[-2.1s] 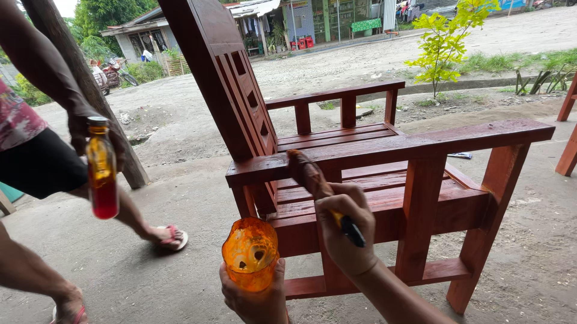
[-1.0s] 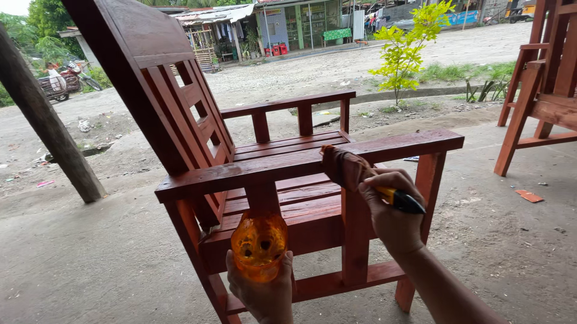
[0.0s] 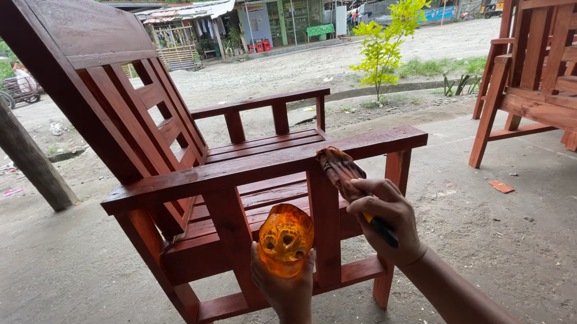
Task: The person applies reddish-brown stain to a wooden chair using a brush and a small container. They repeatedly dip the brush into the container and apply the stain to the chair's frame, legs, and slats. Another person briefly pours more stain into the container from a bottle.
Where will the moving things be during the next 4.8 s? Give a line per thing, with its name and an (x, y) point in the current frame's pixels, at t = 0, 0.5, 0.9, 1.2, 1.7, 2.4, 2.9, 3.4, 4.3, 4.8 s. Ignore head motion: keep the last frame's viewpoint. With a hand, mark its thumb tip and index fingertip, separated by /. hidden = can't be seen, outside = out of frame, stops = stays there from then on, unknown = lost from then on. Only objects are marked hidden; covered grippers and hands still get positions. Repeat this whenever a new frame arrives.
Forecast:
paintbrush with yellow and black handle: (355, 193) (382, 242) (333, 282) (339, 276) (347, 283) (390, 184) (385, 184) (386, 181) (375, 185) (381, 188)
orange-stained cut plastic bottle cup: (286, 240) (318, 280) (320, 280) (321, 278) (329, 277) (310, 267) (298, 267) stops
left hand: (312, 250)/(254, 244) (328, 287)/(281, 260) (348, 286)/(296, 259) (340, 286)/(294, 254) (349, 296)/(301, 258) (326, 287)/(277, 254) (316, 285)/(263, 254) stops
right hand: (349, 207)/(350, 209) (375, 263)/(382, 262) (345, 297)/(335, 309) (350, 296)/(344, 301) (343, 304)/(349, 308) (375, 209)/(380, 199) (380, 206)/(390, 203) (377, 194)/(376, 193) (361, 206)/(366, 203) (363, 200)/(363, 195)

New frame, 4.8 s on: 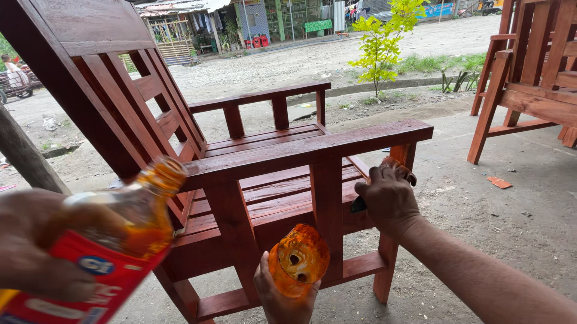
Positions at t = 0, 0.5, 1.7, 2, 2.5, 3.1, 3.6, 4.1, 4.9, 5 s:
paintbrush with yellow and black handle: (383, 183) (390, 171) (388, 181) (375, 176) (394, 179) (395, 186) (406, 216) (390, 214) (341, 265) (337, 266)
orange-stained cut plastic bottle cup: (298, 260) (296, 258) (288, 257) (288, 258) (291, 258) (291, 259) (287, 259) (311, 265) (320, 268) (321, 264)
left hand: (318, 279)/(263, 251) (318, 274)/(260, 251) (309, 275)/(264, 262) (309, 275)/(261, 261) (312, 275)/(271, 264) (314, 275)/(266, 259) (312, 275)/(261, 255) (331, 282)/(276, 249) (348, 287)/(297, 251) (348, 280)/(300, 246)
right hand: (364, 195)/(364, 190) (388, 175)/(382, 179) (378, 184)/(383, 178) (362, 181)/(364, 174) (382, 177)/(388, 182) (388, 190)/(392, 187) (396, 228)/(403, 228) (385, 229)/(388, 225) (339, 283)/(343, 281) (337, 279)/(337, 279)

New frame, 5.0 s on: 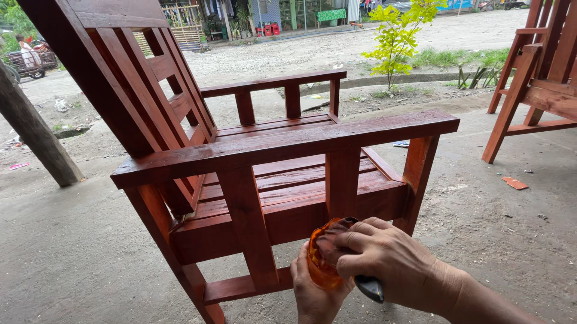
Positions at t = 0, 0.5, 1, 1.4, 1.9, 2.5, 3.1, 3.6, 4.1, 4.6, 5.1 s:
paintbrush with yellow and black handle: (349, 259) (434, 215) (438, 240) (415, 247) (428, 215) (422, 244) (419, 254) (419, 251) (431, 227) (432, 224) (434, 217)
orange-stained cut plastic bottle cup: (329, 256) (357, 245) (358, 245) (356, 247) (357, 244) (359, 244) (353, 240) stops
left hand: (356, 273)/(308, 237) (375, 264)/(327, 222) (376, 268)/(328, 227) (373, 275)/(325, 230) (375, 270)/(327, 228) (376, 273)/(328, 228) (373, 266)/(322, 226) (375, 267)/(324, 225) (376, 266)/(327, 224) (378, 264)/(325, 221) (376, 265)/(323, 221)
right hand: (348, 271)/(348, 272) (437, 215)/(445, 209) (428, 239)/(439, 241) (402, 248)/(407, 244) (418, 218)/(421, 222) (410, 242)/(414, 243) (407, 254)/(411, 255) (409, 248)/(412, 250) (420, 228)/(424, 233) (421, 226)/(424, 230) (423, 219)/(428, 223)

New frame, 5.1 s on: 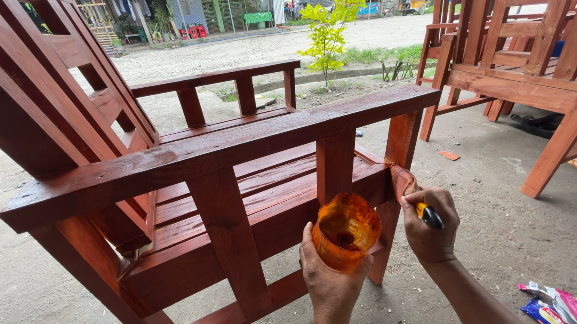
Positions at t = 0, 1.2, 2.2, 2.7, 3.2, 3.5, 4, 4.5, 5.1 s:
paintbrush with yellow and black handle: (414, 195) (395, 144) (391, 141) (390, 142) (410, 207) (404, 232) (396, 239) (379, 250) (382, 232)
left hand: (373, 255)/(306, 221) (365, 248)/(299, 220) (367, 244)/(301, 220) (370, 245)/(304, 220) (374, 249)/(308, 217) (369, 250)/(307, 221) (371, 249)/(305, 221) (365, 253)/(303, 222) (363, 257)/(301, 225)
right hand: (403, 200)/(410, 203) (385, 153)/(391, 152) (386, 147)/(386, 145) (394, 147)/(389, 148) (399, 218)/(408, 215) (396, 237)/(402, 235) (392, 242)/(394, 241) (372, 257)/(364, 255) (374, 234)/(368, 225)

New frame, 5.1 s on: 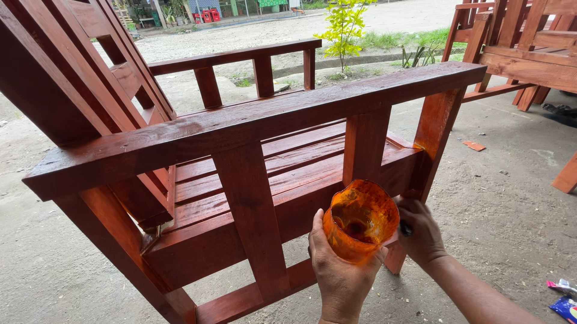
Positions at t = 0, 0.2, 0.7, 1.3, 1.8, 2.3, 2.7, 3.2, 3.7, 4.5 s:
paintbrush with yellow and black handle: (402, 221) (411, 234) (404, 233) (400, 236) (398, 238) (417, 217) (420, 229) (423, 225) (424, 210) (401, 246)
orange-stained cut plastic bottle cup: (361, 221) (362, 221) (363, 221) (363, 223) (364, 223) (370, 222) (374, 220) (370, 220) (372, 219) (367, 220)
left hand: (387, 245)/(320, 210) (389, 245)/(322, 210) (390, 246)/(326, 212) (388, 250)/(324, 213) (389, 250)/(326, 213) (395, 247)/(329, 209) (399, 247)/(334, 209) (396, 246)/(330, 207) stops
right hand: (393, 223)/(387, 213) (399, 226)/(397, 228) (392, 232)/(394, 227) (385, 235)/(384, 235) (390, 237)/(380, 228) (411, 224)/(413, 231) (411, 242)/(416, 247) (414, 239)/(419, 241) (407, 220)/(414, 230) (397, 245)/(387, 243)

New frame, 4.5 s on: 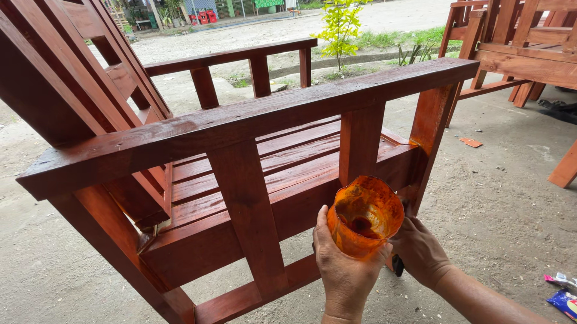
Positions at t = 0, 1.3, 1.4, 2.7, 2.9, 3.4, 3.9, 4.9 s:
paintbrush with yellow and black handle: (399, 243) (426, 196) (419, 219) (419, 124) (406, 129) (431, 139) (409, 132) (419, 162)
right hand: (395, 242)/(385, 241) (415, 200)/(420, 201) (409, 222)/(413, 222) (410, 127)/(413, 128) (399, 133)/(401, 134) (428, 144)/(428, 147) (411, 140)/(410, 141) (412, 178)/(410, 174)

